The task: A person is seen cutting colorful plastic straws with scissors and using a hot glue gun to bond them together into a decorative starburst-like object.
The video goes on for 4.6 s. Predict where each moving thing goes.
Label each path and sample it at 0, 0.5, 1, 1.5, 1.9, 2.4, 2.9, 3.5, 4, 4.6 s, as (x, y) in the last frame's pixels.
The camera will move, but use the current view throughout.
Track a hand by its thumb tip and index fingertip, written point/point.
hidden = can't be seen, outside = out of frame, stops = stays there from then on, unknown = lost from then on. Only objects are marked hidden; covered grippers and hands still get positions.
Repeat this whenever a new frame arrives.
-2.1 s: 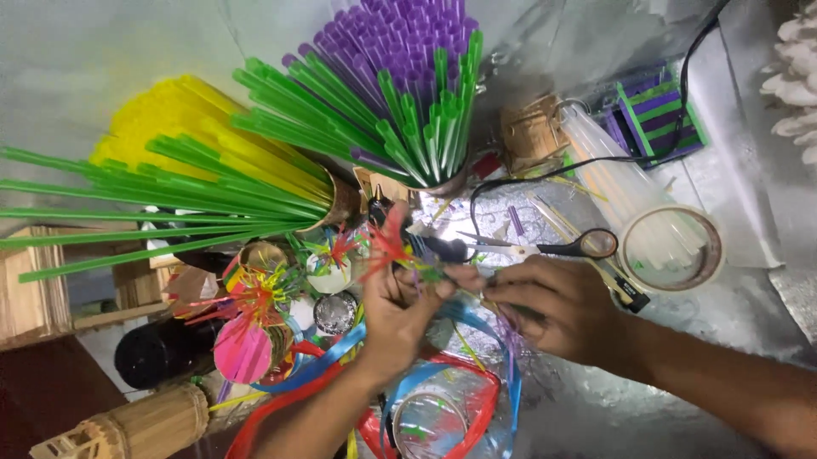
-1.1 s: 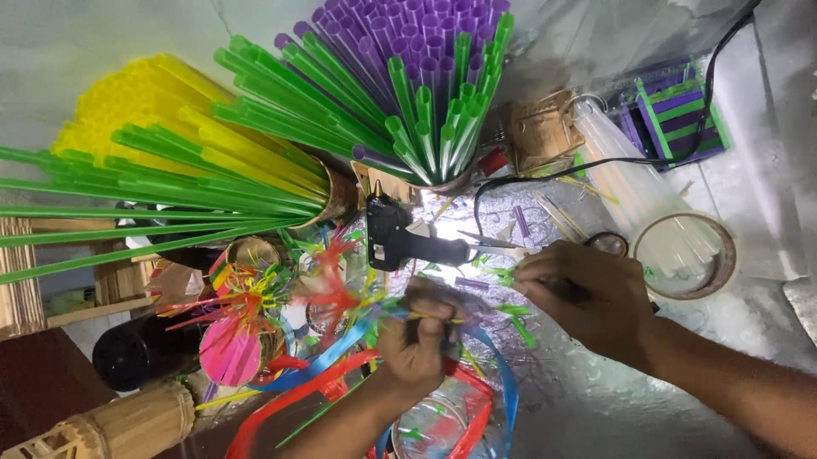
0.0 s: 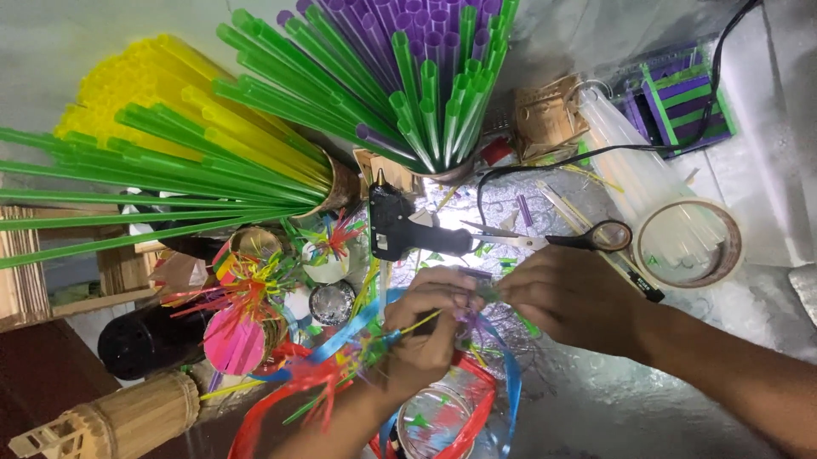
black hot glue gun: (405, 229) (405, 229) (405, 229) (405, 229) (405, 229) (405, 248) (647, 182) (582, 321) (601, 314) (608, 305)
straw starburst decoration with yellow stem: (377, 344) (377, 341) (385, 365) (368, 366) (391, 386) (411, 435) (408, 426) (381, 376) (398, 314) (375, 306)
left hand: (466, 300)/(463, 306) (460, 299)/(469, 305) (448, 301)/(452, 299) (417, 303)/(413, 294) (452, 321)/(445, 319) (487, 409)/(479, 397) (477, 393)/(468, 383) (429, 288)/(438, 286) (473, 247)/(485, 246) (449, 251)/(463, 252)
right hand: (517, 304)/(502, 296) (510, 316)/(502, 315) (500, 331)/(491, 324) (545, 256)/(545, 258) (452, 240)/(422, 211) (430, 267)/(424, 234) (666, 183)/(594, 179) (534, 331)/(534, 316) (546, 315)/(553, 300) (573, 296)/(572, 296)

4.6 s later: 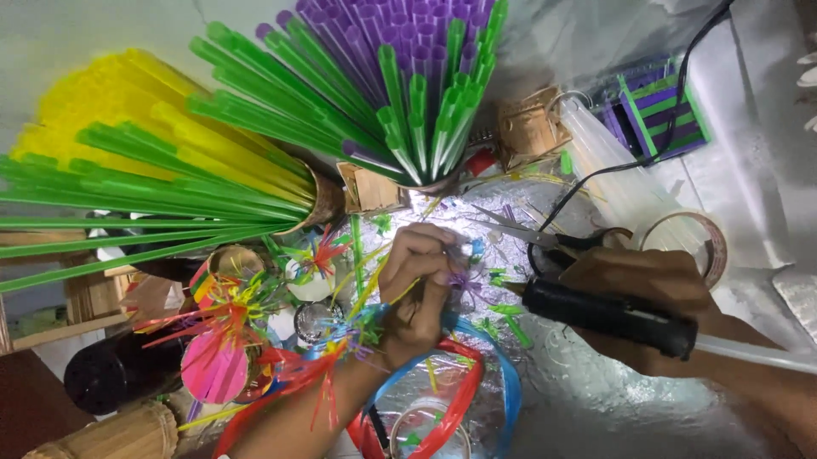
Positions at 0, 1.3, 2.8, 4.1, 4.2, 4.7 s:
black hot glue gun: (603, 317) (581, 317) (579, 320) (588, 328) (594, 337) (587, 332)
straw starburst decoration with yellow stem: (365, 326) (395, 324) (395, 318) (395, 320) stops
left hand: (440, 266)/(453, 267) (464, 273)/(479, 270) stops
right hand: (566, 309)/(565, 308) (565, 326)/(568, 318) (562, 326)/(566, 300) (570, 329)/(562, 302) (583, 335)/(564, 311) (581, 322)/(555, 309)

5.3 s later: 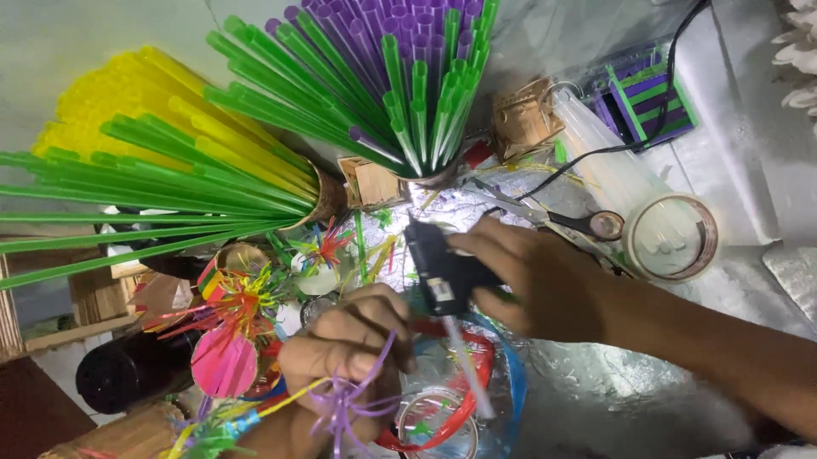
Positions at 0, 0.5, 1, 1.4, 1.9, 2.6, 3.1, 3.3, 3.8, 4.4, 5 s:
black hot glue gun: (444, 269) (383, 225) (392, 229) stops
straw starburst decoration with yellow stem: (245, 421) (262, 400) (288, 377) (322, 360) (374, 348) (374, 349) (398, 359) (400, 357) (343, 360) stops
small green frayed straw piece: hidden hidden hidden hidden (529, 293) (501, 284) (499, 287) (496, 290) (491, 285) (477, 273) (468, 277)
left hand: (373, 391)/(379, 365) (388, 364)/(392, 339) (396, 389)/(394, 320) (419, 305)/(430, 296) (448, 277)/(459, 275) (444, 278)/(455, 270) (459, 284)/(464, 274) (462, 282)/(466, 273) (474, 297)/(459, 272) (467, 280)/(459, 274) (459, 272)/(457, 271)
right hand: (479, 290)/(452, 246) (422, 246)/(415, 231) (500, 273)/(503, 282) (500, 318)/(494, 306) (542, 311)/(536, 302) (508, 282)/(510, 284) (501, 281)/(506, 292) (493, 287)/(501, 300) (501, 284)/(502, 292) (490, 287)/(466, 269) (492, 273)/(484, 262)

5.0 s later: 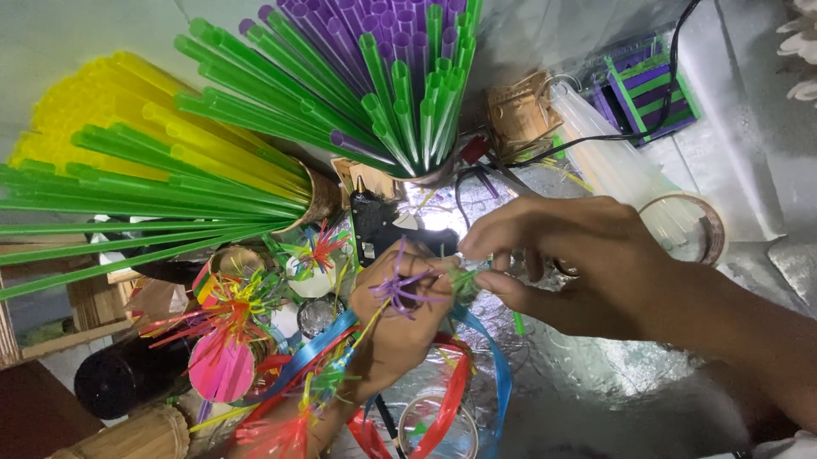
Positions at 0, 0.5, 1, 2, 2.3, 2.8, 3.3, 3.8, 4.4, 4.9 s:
straw starburst decoration with yellow stem: (338, 370) (347, 369) (347, 372) (382, 311) (378, 309) (383, 335) stops
small green frayed straw piece: (463, 279) (471, 270) (488, 276) (492, 257) (500, 261) (483, 268) stops
right hand: (487, 276)/(479, 265) (492, 283)/(470, 276) (498, 273)/(476, 279) (499, 269)/(488, 250) (499, 282)/(486, 267) (501, 274)/(484, 265) (497, 283)/(480, 273) (501, 276)/(474, 268) (500, 280)/(481, 278) (503, 281)/(478, 274)

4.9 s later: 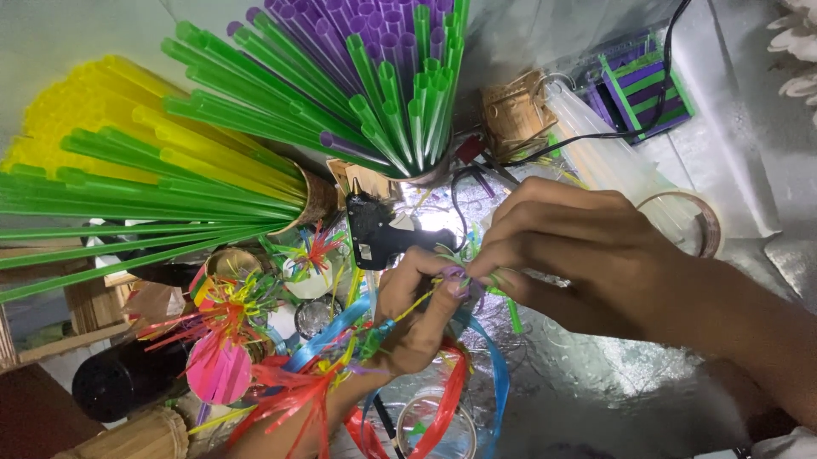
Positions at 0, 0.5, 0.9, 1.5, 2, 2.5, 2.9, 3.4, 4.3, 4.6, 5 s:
straw starburst decoration with yellow stem: (378, 333) (377, 332) (373, 332) (368, 327) (368, 326) (366, 330) (370, 326) stops
left hand: (455, 282)/(455, 276) (454, 282)/(453, 277) (454, 283)/(454, 276) (452, 279)/(451, 277) (452, 278)/(449, 280) (451, 284)/(456, 284) (454, 287)/(472, 272) (453, 279)/(469, 279) (444, 300)/(453, 271) (460, 279)/(471, 287) (467, 279)/(472, 292)
right hand: (496, 282)/(472, 275) (496, 282)/(472, 275) (496, 284)/(472, 272) (495, 287)/(468, 282) (499, 284)/(470, 284) (501, 278)/(487, 285) (517, 299)/(497, 308) (509, 306)/(488, 304) (508, 305)/(485, 306) (509, 293)/(484, 301) (523, 303)/(489, 309)

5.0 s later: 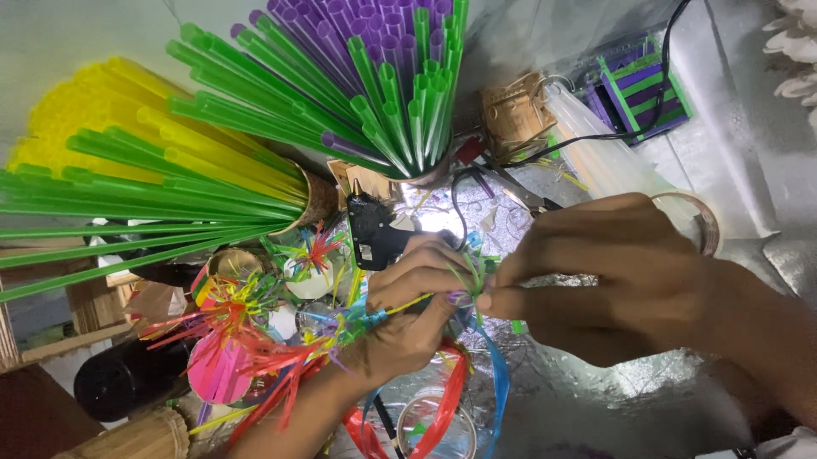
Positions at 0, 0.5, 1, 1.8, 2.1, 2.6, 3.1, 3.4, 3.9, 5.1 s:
straw starburst decoration with yellow stem: (368, 320) (365, 329) (366, 324) (375, 333) (378, 332) (383, 260) (439, 248) (450, 244) (450, 268) (438, 307)
small green frayed straw piece: (475, 277) (478, 279) (476, 276) (469, 264) (471, 263) (490, 286) (511, 293) (514, 309) (517, 307) (510, 290)
left hand: (468, 279)/(472, 292) (461, 293)/(474, 288) (465, 282)/(472, 290) (460, 283)/(466, 270) (465, 275)/(468, 264) (468, 291)/(465, 289) (497, 310)/(497, 314) (498, 298)/(496, 301) (501, 295)/(495, 289) (488, 303)/(492, 300)
right hand: (523, 303)/(490, 308) (519, 317)/(493, 311) (512, 316)/(491, 307) (492, 300)/(494, 295) (500, 302)/(493, 288) (542, 279)/(540, 245) (532, 317)/(522, 321) (529, 304)/(515, 298) (526, 291)/(510, 290) (521, 320)/(516, 312)

